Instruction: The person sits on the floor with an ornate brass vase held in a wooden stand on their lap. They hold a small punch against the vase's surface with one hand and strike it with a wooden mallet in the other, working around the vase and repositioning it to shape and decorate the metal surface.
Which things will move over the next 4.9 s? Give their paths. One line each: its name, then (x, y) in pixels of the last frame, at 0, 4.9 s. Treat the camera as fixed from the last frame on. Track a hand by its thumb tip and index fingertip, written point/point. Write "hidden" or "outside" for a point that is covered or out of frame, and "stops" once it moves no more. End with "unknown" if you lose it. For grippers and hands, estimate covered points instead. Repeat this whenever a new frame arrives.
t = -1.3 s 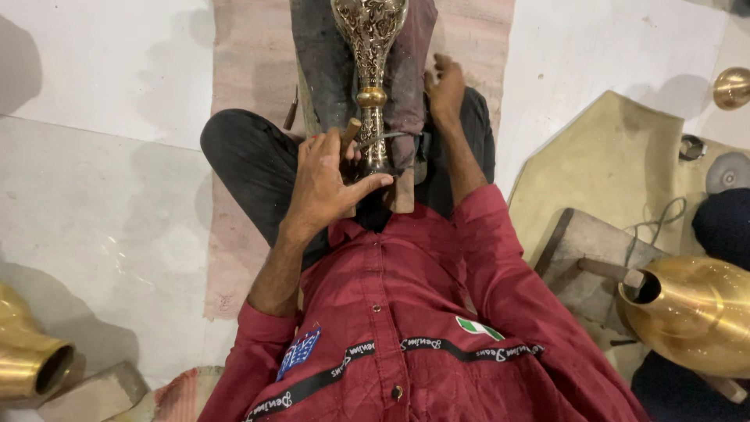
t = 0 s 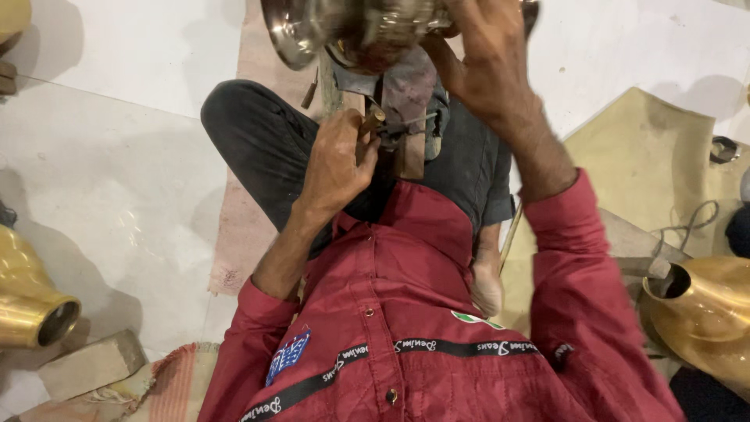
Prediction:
engraved brass vase: (375, 26) (602, 18)
small metal punch: (371, 121) (393, 168)
left hand: (374, 140)/(362, 132) (392, 162)/(391, 157)

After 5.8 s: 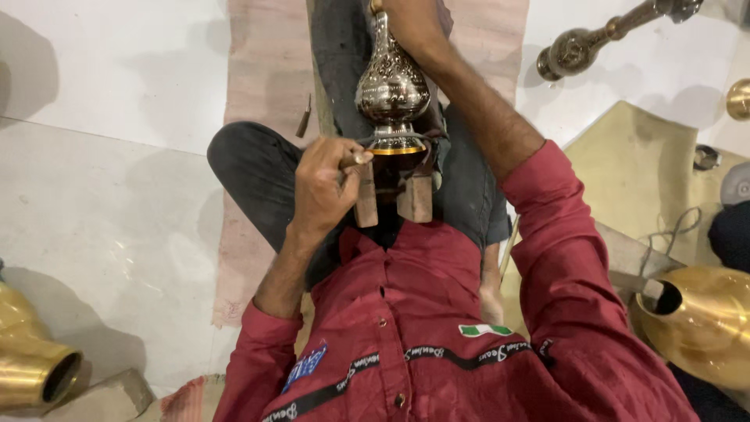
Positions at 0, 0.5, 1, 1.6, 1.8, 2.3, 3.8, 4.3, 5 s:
small metal punch: (357, 158) (310, 129) (309, 104) (415, 89) stops
flat wooden mallet: hidden hidden (454, 85) (472, 108) (467, 118) (488, 87) (506, 86) (512, 81) (514, 80)
left hand: (357, 159)/(352, 158) (319, 140)/(314, 137) (326, 115)/(325, 100) (409, 113)/(422, 69) (411, 109)/(424, 64) (405, 107)/(421, 70) (404, 106)/(425, 68) stops

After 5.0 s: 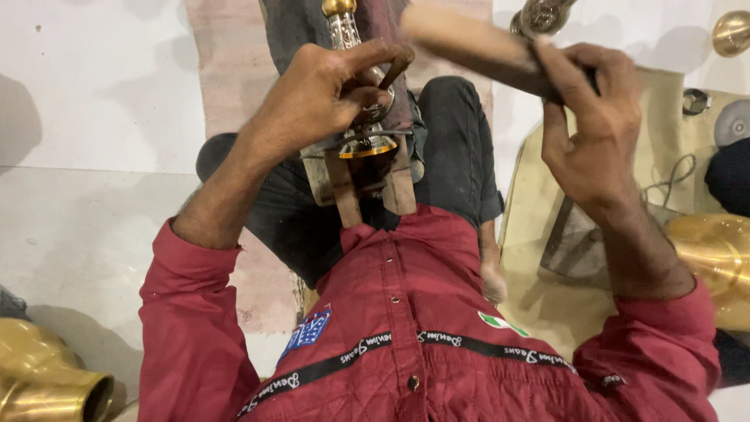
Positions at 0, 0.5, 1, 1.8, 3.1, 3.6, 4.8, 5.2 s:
small metal punch: (394, 71) (392, 72) (391, 76) (385, 78) (382, 74) (377, 80) (368, 84) (362, 82)
flat wooden mallet: (490, 52) (496, 47) (545, 51) (485, 58) (521, 34) (475, 52) (477, 45) (452, 35)
left hand: (385, 97)/(401, 53) (383, 96)/(400, 55) (381, 97)/(399, 58) (378, 96)/(394, 56) (376, 97)/(390, 58) (373, 97)/(383, 65) (362, 98)/(374, 71) (358, 99)/(369, 76)
right hand: (546, 101)/(557, 39) (552, 96)/(548, 41) (549, 98)/(550, 43) (549, 96)/(538, 41) (558, 86)/(545, 29) (555, 89)/(520, 43) (547, 72)/(501, 29) (548, 67)/(501, 31)

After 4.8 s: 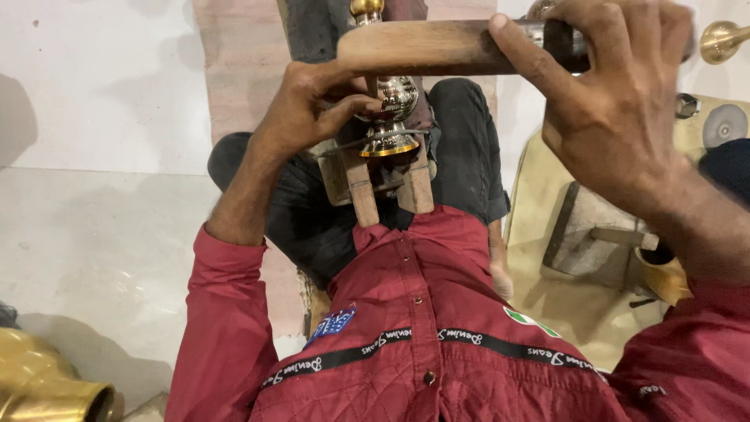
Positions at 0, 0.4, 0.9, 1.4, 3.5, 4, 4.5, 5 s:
engraved brass vase: (389, 94) (389, 94) (389, 94) (389, 94) (371, 81) (371, 82) (369, 137) (369, 137)
small metal punch: (371, 86) (367, 84) (366, 98) (359, 92) hidden hidden hidden (397, 44)
flat wooden mallet: (486, 47) (462, 38) (474, 54) (473, 45) (419, 96) (440, 85) (481, 96) (458, 98)
left hand: (365, 100)/(378, 73) (362, 100)/(374, 78) (362, 102)/(370, 85) (360, 102)/(367, 89) unknown
right hand: (553, 74)/(513, 31) (554, 70)/(511, 34) (546, 72)/(500, 40) (539, 63)/(482, 31) (387, 159)/(407, 141) (411, 147)/(421, 134) (472, 133)/(472, 111) (463, 154)/(477, 108)

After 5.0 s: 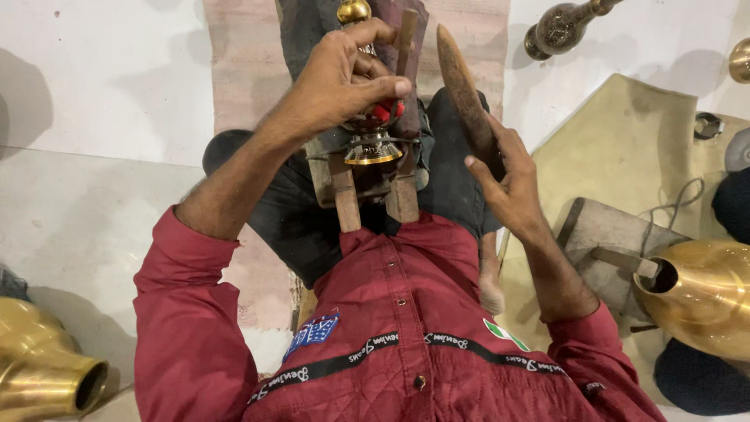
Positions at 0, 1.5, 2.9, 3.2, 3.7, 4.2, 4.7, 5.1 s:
small metal punch: (405, 47) (438, 75) (440, 79) (441, 78) (438, 81) (436, 81) stops
flat wooden mallet: (469, 103) (535, 75) (561, 78) (558, 76) (513, 87) (517, 84) (549, 87) (514, 82)
left hand: (410, 86)/(407, 49) (424, 92)/(444, 59) (411, 86)/(450, 54) (416, 91)/(450, 57) (410, 93)/(450, 57) (415, 98)/(445, 64) (408, 99)/(438, 64) (404, 97)/(440, 67)
right hand: (470, 161)/(487, 115) (528, 122)/(547, 64) (537, 126)/(577, 69) (537, 132)/(571, 71) (541, 128)/(543, 78) (550, 126)/(552, 75) (542, 127)/(571, 73) (553, 127)/(553, 76)

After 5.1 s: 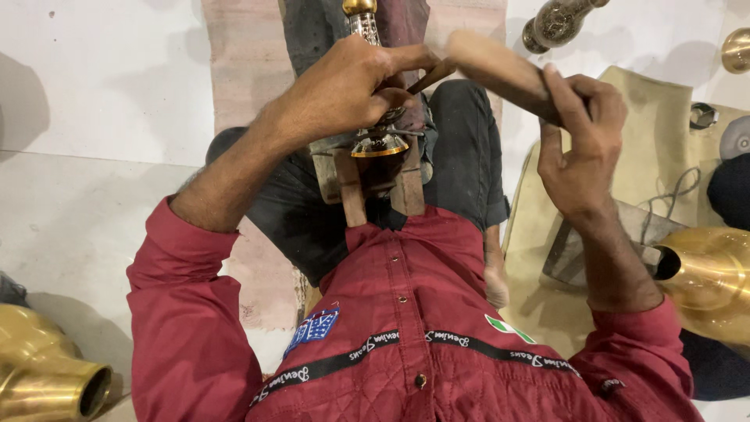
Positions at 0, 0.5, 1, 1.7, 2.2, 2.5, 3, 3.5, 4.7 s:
small metal punch: (429, 77) (425, 79) (422, 78) (417, 77) (412, 78) (409, 80) (406, 79) (401, 85) (395, 88)
flat wooden mallet: (511, 77) (540, 76) (570, 61) (573, 55) (576, 53) (527, 50) (547, 52) (501, 67) (492, 64)
left hand: (403, 93)/(438, 63) (407, 98)/(435, 62) (409, 101)/(432, 61) (403, 102)/(426, 62) (399, 100)/(419, 64) (399, 101)/(419, 64) (397, 103)/(411, 67) (395, 100)/(414, 64) (391, 100)/(390, 81)
right hand: (551, 121)/(550, 69) (550, 116)/(574, 67) (545, 110)/(589, 45) (552, 104)/(594, 37) (556, 102)/(598, 38) (567, 92)/(574, 38) (555, 97)/(567, 37) (563, 93)/(535, 56) (553, 86)/(537, 49)

